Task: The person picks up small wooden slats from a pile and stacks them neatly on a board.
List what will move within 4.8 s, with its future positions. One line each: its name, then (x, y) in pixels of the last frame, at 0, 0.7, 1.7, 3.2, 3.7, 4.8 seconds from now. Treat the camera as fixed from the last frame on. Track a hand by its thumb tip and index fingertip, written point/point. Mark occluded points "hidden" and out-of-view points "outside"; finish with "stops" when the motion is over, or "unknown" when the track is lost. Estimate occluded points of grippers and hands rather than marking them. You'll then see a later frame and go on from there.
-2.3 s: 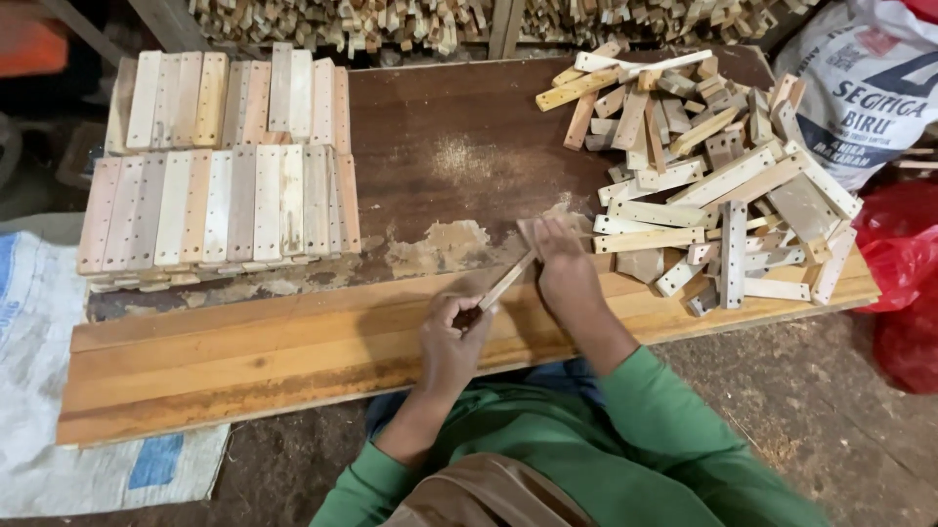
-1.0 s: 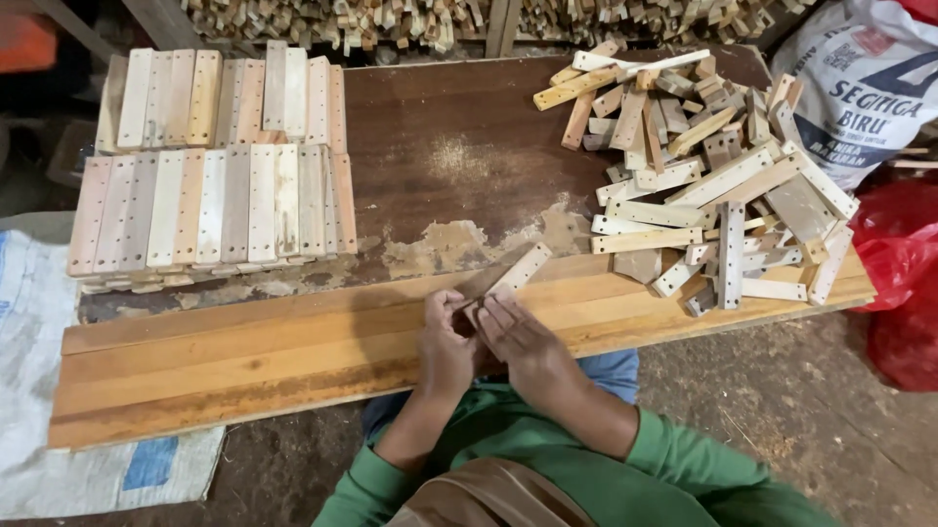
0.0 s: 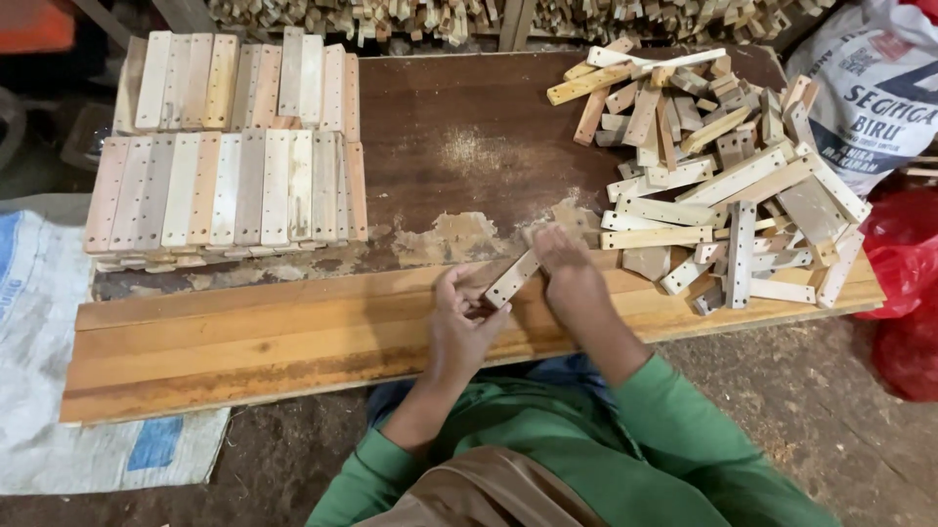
pale pinkish-grey wooden slat: (516, 275) (520, 267) (515, 263) (503, 256) (362, 146) (248, 66)
brown sanding block: (545, 237) (496, 303) (532, 229) (546, 209) (403, 209) (301, 108)
left hand: (502, 307)/(458, 266) (506, 309)/(466, 271) (499, 294)/(490, 281) (479, 293)/(468, 286) (355, 210)/(334, 202) (263, 119)/(249, 122)
right hand: (547, 266)/(532, 246) (526, 326)/(492, 287) (543, 252)/(522, 224) (566, 225)/(544, 199) (379, 167)/(384, 165) (271, 68)/(289, 71)

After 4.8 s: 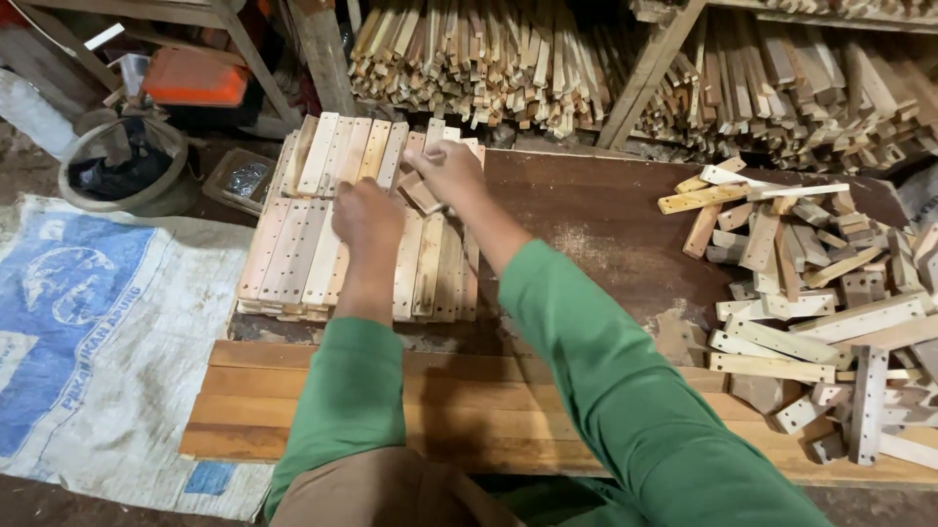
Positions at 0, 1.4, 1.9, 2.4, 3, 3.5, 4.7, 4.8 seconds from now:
pale pinkish-grey wooden slat: (391, 155) (423, 179) stops
yellowish wooden slat: (771, 367) (697, 367) (640, 385) (629, 388) (616, 383) (623, 383) (610, 388) (612, 385)
brown sanding block: (424, 192) (767, 411) (605, 415) (614, 388) (649, 355) (605, 398) (627, 346) (622, 364)
left hand: (387, 197)/(373, 197) (668, 384)/(658, 361) (598, 415)/(586, 389) (593, 417)/(582, 400) stops
right hand: (408, 158)/(419, 159) (761, 412)/(782, 390) (611, 409)/(602, 376) (616, 415)/(591, 381) (651, 383)/(632, 344) (625, 404)/(609, 364) (636, 361)/(619, 325) (627, 381)/(609, 345)

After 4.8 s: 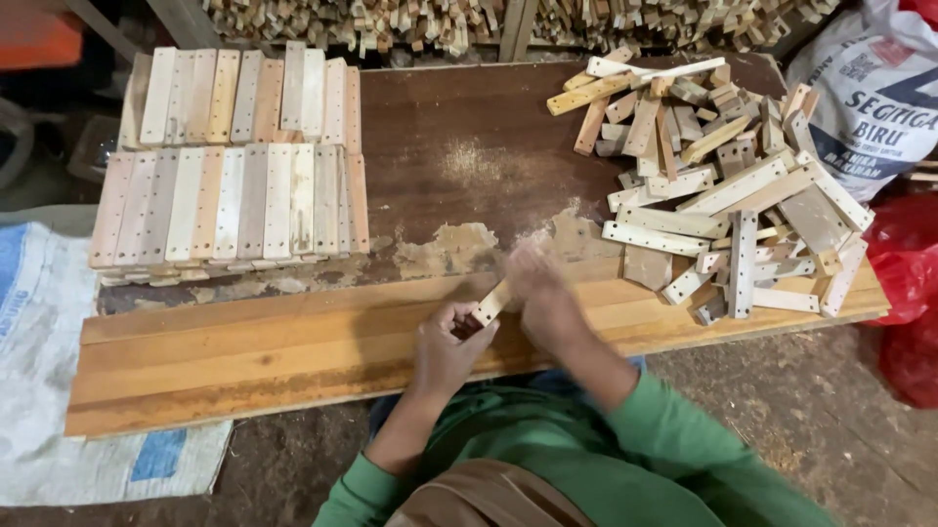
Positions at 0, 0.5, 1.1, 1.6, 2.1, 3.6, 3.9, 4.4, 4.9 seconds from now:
brown sanding block: (523, 272) (488, 301) (532, 254) (518, 271) (536, 281) (552, 263) (486, 312) (499, 281) (507, 265)
left hand: (496, 326)/(479, 315) (491, 323)/(481, 315) (490, 315)/(470, 309) (488, 323)/(473, 323) (492, 322)/(476, 320) (493, 314)/(470, 291) (486, 313)/(451, 286) stops
right hand: (530, 288)/(507, 256) (506, 315)/(476, 278) (537, 283)/(517, 243) (524, 284)/(500, 257) (547, 292)/(516, 264) (560, 277)/(542, 246) (508, 324)/(476, 292) (522, 308)/(493, 275) (525, 286)/(500, 265)

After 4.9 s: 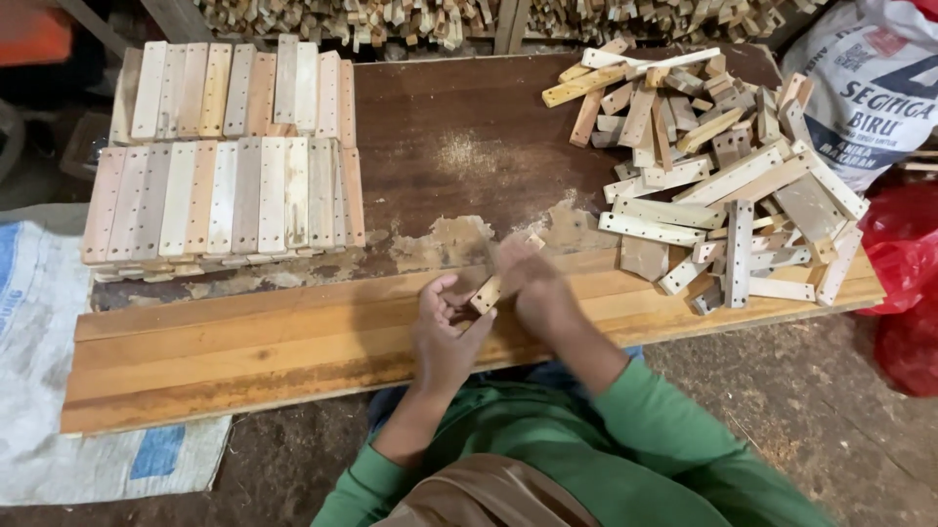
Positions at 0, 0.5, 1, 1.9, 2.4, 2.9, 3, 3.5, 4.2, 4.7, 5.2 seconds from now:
yellowish wooden slat: (506, 275) (499, 282) (514, 271) (496, 271) (344, 131) (263, 73) (266, 76) (259, 88) stops
cream-white wooden slat: (651, 230) (651, 230) (651, 230) (651, 230) (651, 230) (651, 230) (651, 230) (651, 230) (655, 227) (527, 267) (503, 283)
brown sanding block: (506, 258) (521, 247) (489, 297) (548, 222) (386, 160) (299, 120) (308, 123) (355, 136) (633, 284) (627, 261) (535, 264)
left hand: (486, 317)/(448, 279) (490, 309)/(457, 283) (484, 311)/(475, 300) (467, 294)/(457, 277) (354, 189)/(331, 180) (277, 135)/(265, 125) (282, 137)/(268, 129) (297, 138)/(266, 132) (606, 246)/(610, 212) (512, 301)/(491, 276) (497, 317)/(478, 295)
right hand: (524, 278)/(498, 257) (510, 246)/(490, 250) (517, 306)/(481, 277) (547, 232)/(532, 203) (360, 134)/(373, 136) (278, 105)/(286, 101) (281, 109)/(287, 103) (321, 101)/(340, 98) (651, 284)/(666, 276) (633, 268)/(639, 261) (539, 274)/(514, 247)

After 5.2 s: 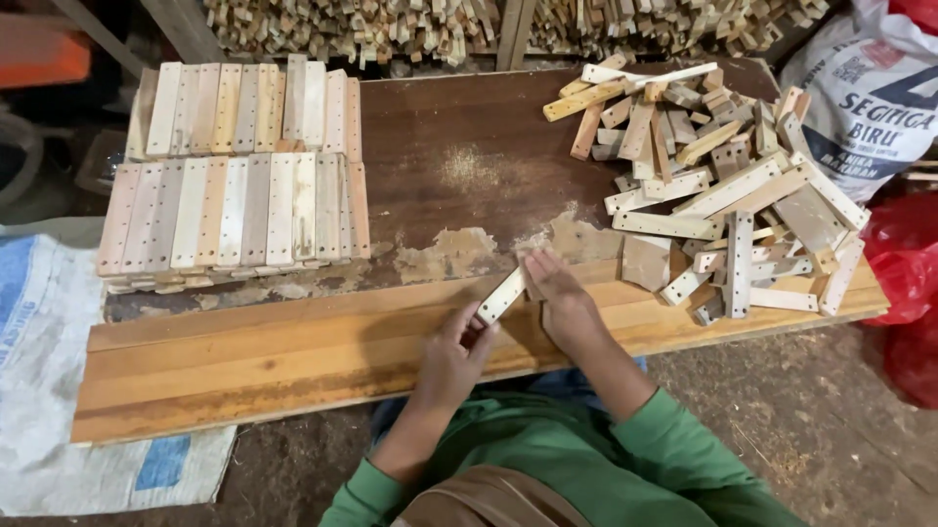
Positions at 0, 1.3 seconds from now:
brown sanding block: (536, 274) (509, 272)

